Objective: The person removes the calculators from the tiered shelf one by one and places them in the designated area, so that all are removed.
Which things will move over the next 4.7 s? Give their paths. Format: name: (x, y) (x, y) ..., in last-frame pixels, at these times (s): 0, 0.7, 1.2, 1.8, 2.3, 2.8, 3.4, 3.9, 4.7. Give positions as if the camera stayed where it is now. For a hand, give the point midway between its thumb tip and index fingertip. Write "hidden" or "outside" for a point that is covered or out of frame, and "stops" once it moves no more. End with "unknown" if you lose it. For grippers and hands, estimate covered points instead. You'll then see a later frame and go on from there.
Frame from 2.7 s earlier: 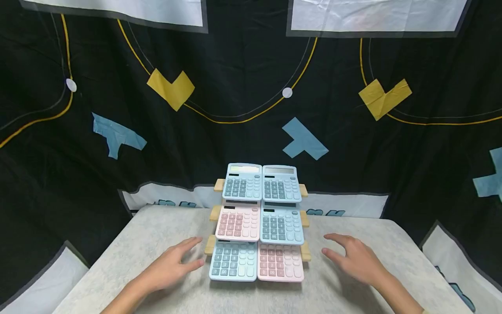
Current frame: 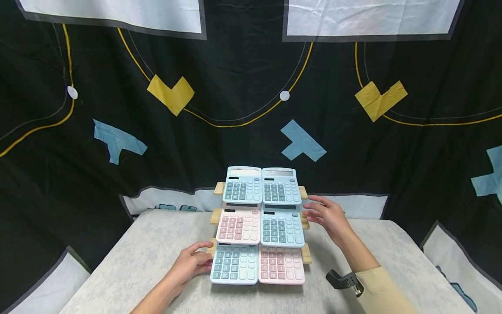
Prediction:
light blue calculator: (281, 186) (281, 186) (281, 186) (281, 186) (281, 186) (282, 187) (289, 188) (299, 187) (324, 192)
right hand: (302, 199) (298, 194) (294, 194) (293, 193) (293, 194) (295, 195) (302, 196) (312, 195) (338, 199)

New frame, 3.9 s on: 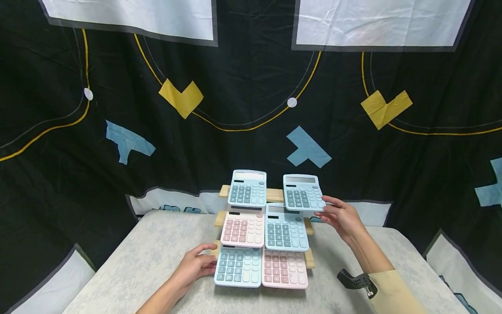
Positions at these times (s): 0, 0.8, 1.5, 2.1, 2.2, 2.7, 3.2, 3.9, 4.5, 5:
light blue calculator: (304, 192) (329, 198) (346, 207) (359, 214) (360, 215) (363, 220) (368, 229) (366, 235) stops
right hand: (317, 200) (342, 205) (359, 215) (371, 224) (372, 226) (376, 231) (383, 238) (382, 245) (381, 247) (380, 249)

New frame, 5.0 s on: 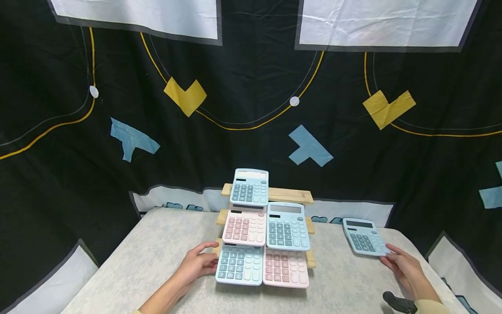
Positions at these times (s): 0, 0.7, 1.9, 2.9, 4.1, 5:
right hand: (381, 250) (382, 251) (387, 255) (376, 237) (341, 219) (316, 207)

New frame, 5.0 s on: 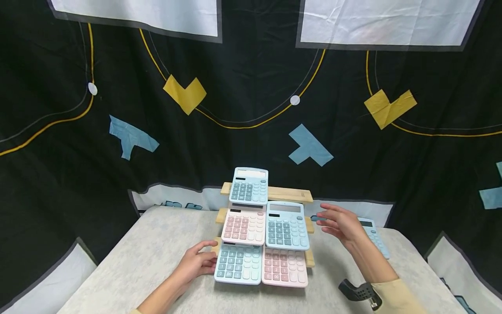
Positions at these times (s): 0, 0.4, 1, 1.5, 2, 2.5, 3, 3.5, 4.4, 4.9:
light blue calculator: (249, 186) (249, 186) (249, 186) (249, 186) (249, 186) (249, 186) (250, 185) (249, 186) (251, 184) (261, 183)
right hand: (315, 207) (305, 205) (285, 199) (274, 195) (266, 195) (264, 196) (260, 194) (259, 194) (262, 193) (271, 193)

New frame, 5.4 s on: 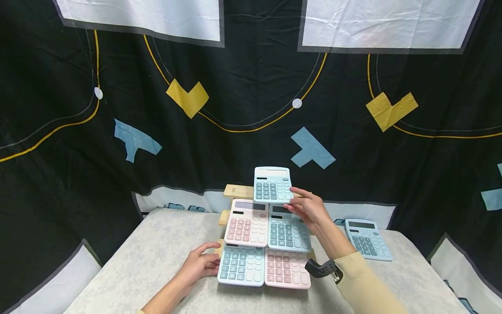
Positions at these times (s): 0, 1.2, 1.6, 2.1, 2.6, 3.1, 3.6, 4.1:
light blue calculator: (273, 185) (300, 189) (310, 192) (323, 196) (333, 200) (341, 206) (340, 216) (335, 226)
right hand: (285, 193) (312, 197) (322, 201) (334, 204) (345, 210) (350, 218) (349, 228) (344, 238)

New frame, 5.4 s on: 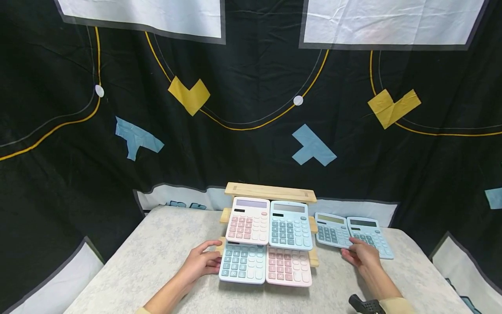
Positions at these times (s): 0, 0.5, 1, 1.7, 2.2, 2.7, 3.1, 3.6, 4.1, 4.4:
right hand: (344, 243) (346, 244) (346, 247) (349, 245) (342, 237) (337, 237) (329, 237) (319, 235) (307, 233) (303, 235)

